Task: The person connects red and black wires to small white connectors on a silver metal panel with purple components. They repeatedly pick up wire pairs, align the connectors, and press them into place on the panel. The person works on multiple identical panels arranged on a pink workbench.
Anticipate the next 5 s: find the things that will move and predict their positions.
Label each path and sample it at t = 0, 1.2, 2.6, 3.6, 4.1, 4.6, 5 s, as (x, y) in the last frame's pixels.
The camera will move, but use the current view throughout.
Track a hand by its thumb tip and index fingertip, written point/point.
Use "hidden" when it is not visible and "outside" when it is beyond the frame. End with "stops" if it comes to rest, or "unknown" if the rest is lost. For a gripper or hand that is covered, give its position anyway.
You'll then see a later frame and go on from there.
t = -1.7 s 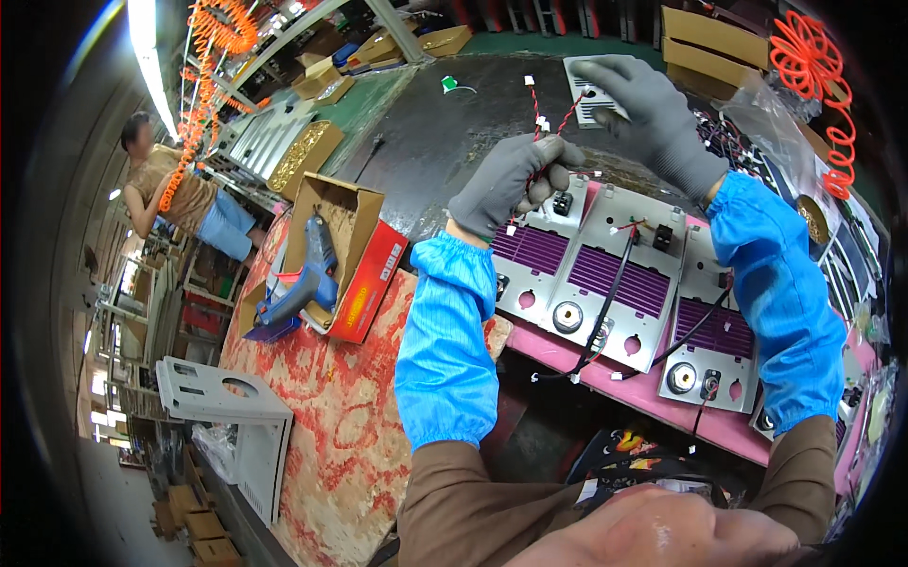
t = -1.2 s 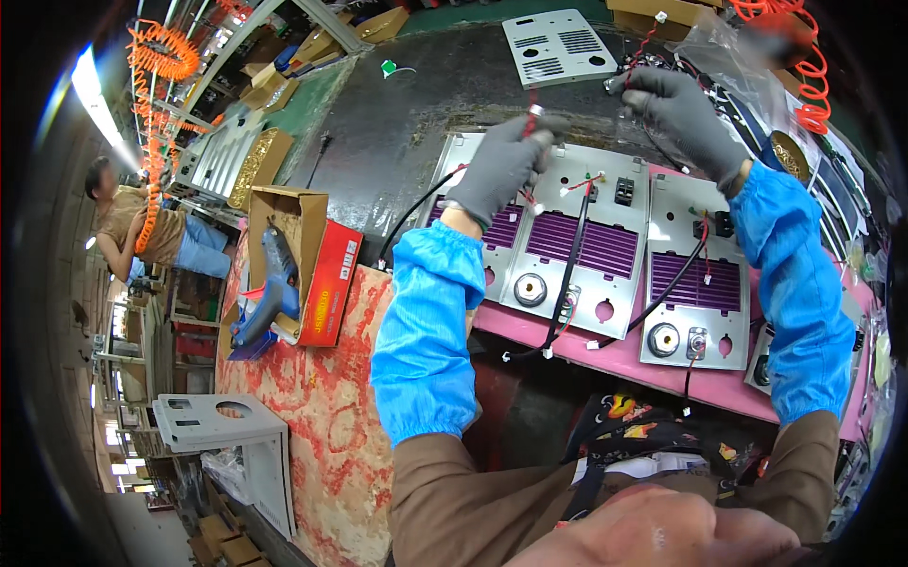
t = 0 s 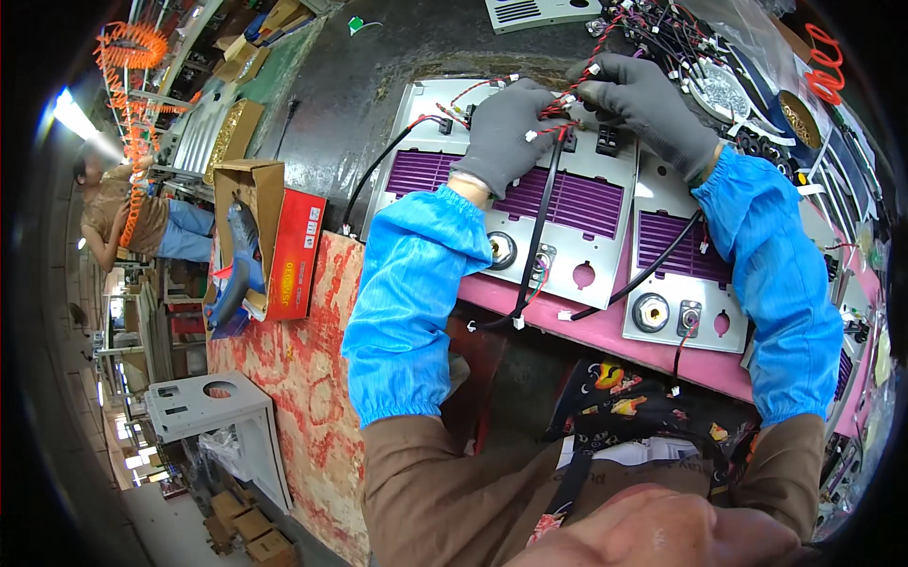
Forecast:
twisted red and black wire with white connector: (596, 51) (596, 54) (571, 54) (556, 71) (563, 71) (576, 65) (598, 79)
bunch of red and black wires with white connectors: (555, 109) (538, 97) (551, 101) (551, 107) (542, 108) (540, 98) (545, 102)
left hand: (563, 127)/(552, 105) (552, 119)/(551, 104) (569, 117)/(548, 108) (566, 119)/(548, 108) (553, 124)/(548, 106) (560, 103)/(538, 116) (565, 108)/(544, 116)
right hand: (583, 87)/(571, 79) (580, 95)/(567, 90) (575, 82)/(561, 74) (572, 105)/(560, 89) (577, 103)/(555, 92) (583, 101)/(581, 97) (579, 112)/(581, 112)

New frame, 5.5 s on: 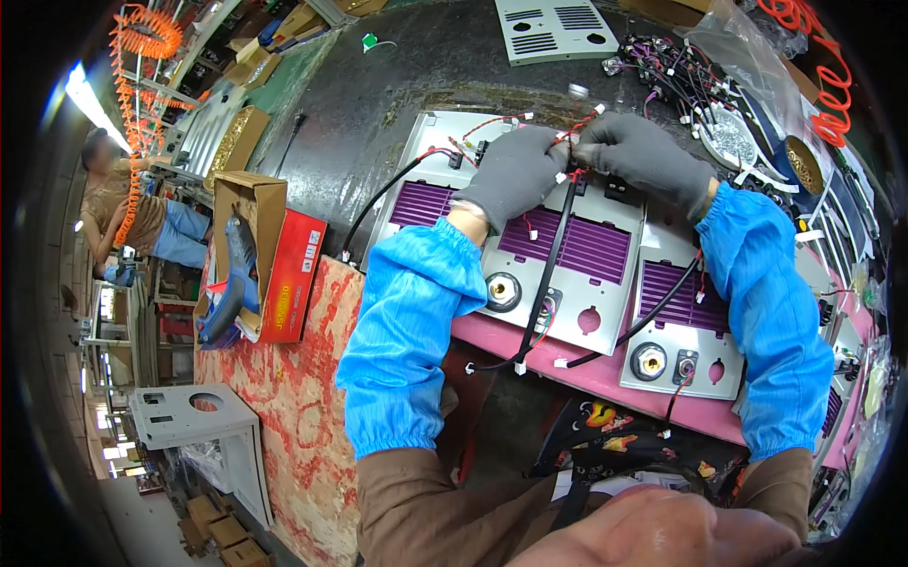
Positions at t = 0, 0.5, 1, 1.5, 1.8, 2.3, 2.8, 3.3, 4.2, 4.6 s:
twisted red and black wire with white connector: (582, 123) (568, 110) (566, 111) (570, 146) (589, 153) stops
twisted red and black wire with white connector: hidden hidden hidden hidden hidden (681, 77) (752, 126) (745, 176) (735, 143) (730, 142)
bunch of red and black wires with white connectors: (556, 143) (558, 140) (544, 133) (530, 117) (492, 99) (643, 117) (685, 127) (657, 152) (661, 173) (669, 190)
left hand: (567, 152)/(550, 153) (562, 150)/(547, 146) (557, 159)/(549, 146) (556, 151)/(551, 134) (516, 115)/(526, 109) (677, 152)/(675, 145) (698, 147)/(681, 146) (664, 175)/(667, 172) (681, 207)/(686, 187) (677, 214)/(674, 193)
right hand: (579, 155)/(588, 155) (588, 162)/(591, 160) (587, 167)/(586, 141) (582, 142)/(573, 120) (614, 120)/(613, 105) (712, 98)/(697, 22) (802, 136)/(795, 123) (756, 164)/(753, 156) (724, 182)/(719, 188) (715, 181)/(709, 187)

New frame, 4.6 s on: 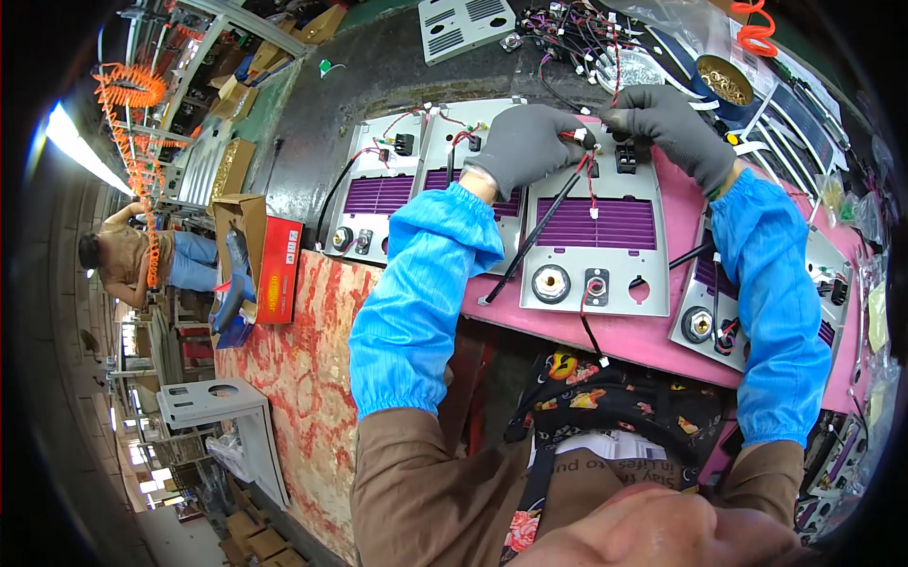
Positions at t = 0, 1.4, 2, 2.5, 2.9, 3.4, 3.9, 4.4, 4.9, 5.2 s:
twisted red and black wire with white connector: (617, 75) (609, 76) (607, 88) hidden hidden hidden hidden (588, 107) (560, 84) (551, 89)
bunch of red and black wires with white connectors: (570, 136) (572, 134) (576, 129) (576, 126) (575, 127) (576, 125) (577, 125) (570, 117) (577, 116) (562, 109)
left hand: (582, 156)/(579, 138) (585, 146)/(581, 127) (582, 143)/(574, 124) (584, 138)/(574, 132) (582, 137)/(573, 134) (581, 138)/(571, 131) (581, 137)/(570, 131) (571, 143)/(572, 134) (581, 144)/(576, 122) (578, 133)/(574, 124)
right hand: (607, 115)/(610, 124) (602, 120)/(596, 120) (606, 117)/(602, 112) (596, 119)/(594, 122) (595, 121)/(595, 125) (589, 118)/(589, 121) (589, 122)/(590, 128) (585, 133)/(594, 142) (602, 128)/(591, 119) (607, 130)/(587, 117)

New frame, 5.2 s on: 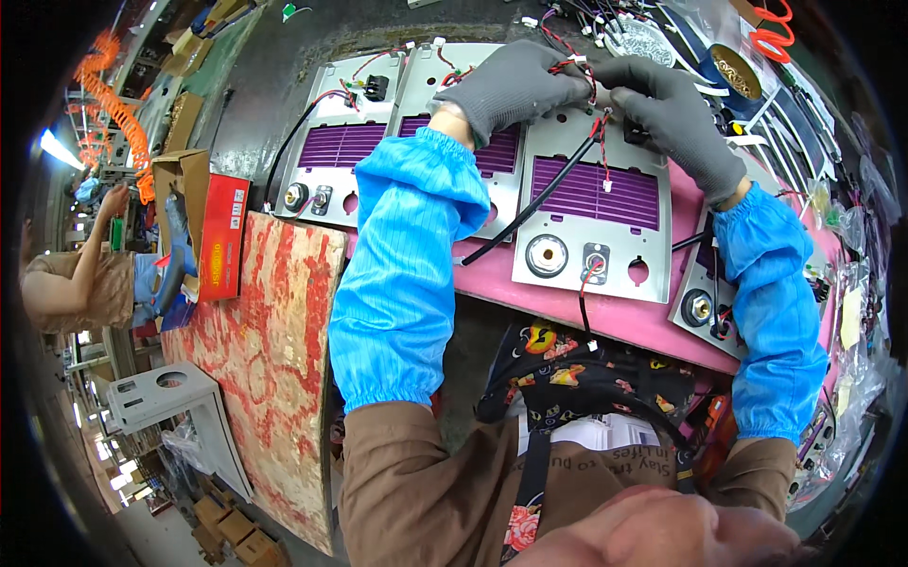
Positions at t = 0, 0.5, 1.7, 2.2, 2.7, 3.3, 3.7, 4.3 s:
twisted red and black wire with white connector: (562, 43) (598, 57) (625, 91) (595, 41) (571, 59) (562, 85) hidden hidden
bunch of red and black wires with white connectors: (567, 65) (576, 74) (581, 82) (590, 82) (545, 47) outside outside (729, 94)
left hand: (584, 92)/(576, 84) (597, 85)/(576, 90) (594, 95)/(570, 95) (589, 97)/(581, 85) (567, 56)/(555, 61) outside (691, 26)/(687, 37) (765, 121)/(749, 142)
right hand: (619, 94)/(596, 78) (600, 99)/(606, 103) (606, 114)/(608, 112) (611, 118)/(606, 101) (604, 113)/(590, 108) (602, 114)/(597, 108) (609, 99)/(582, 80) (782, 138)/(774, 97)

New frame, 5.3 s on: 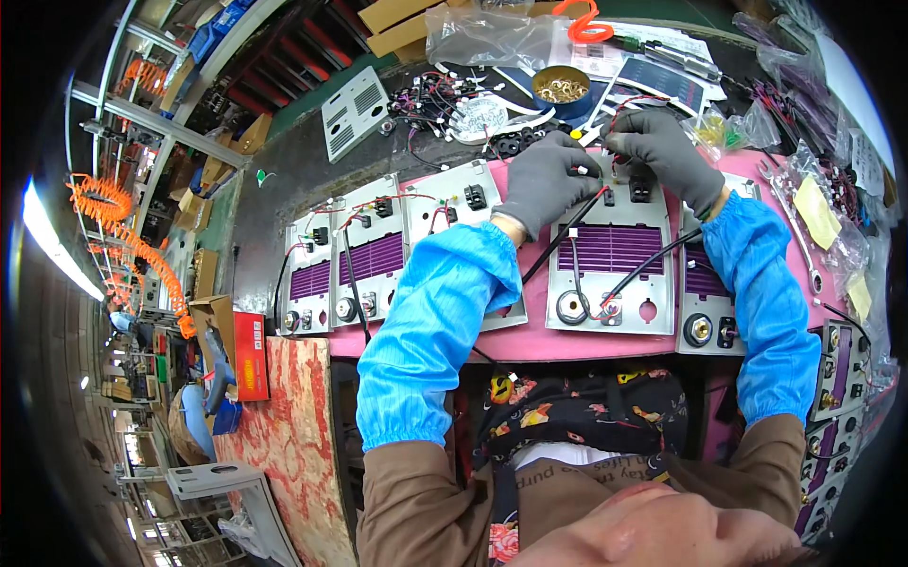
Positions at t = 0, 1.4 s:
twisted red and black wire with white connector: (629, 103) (630, 128)

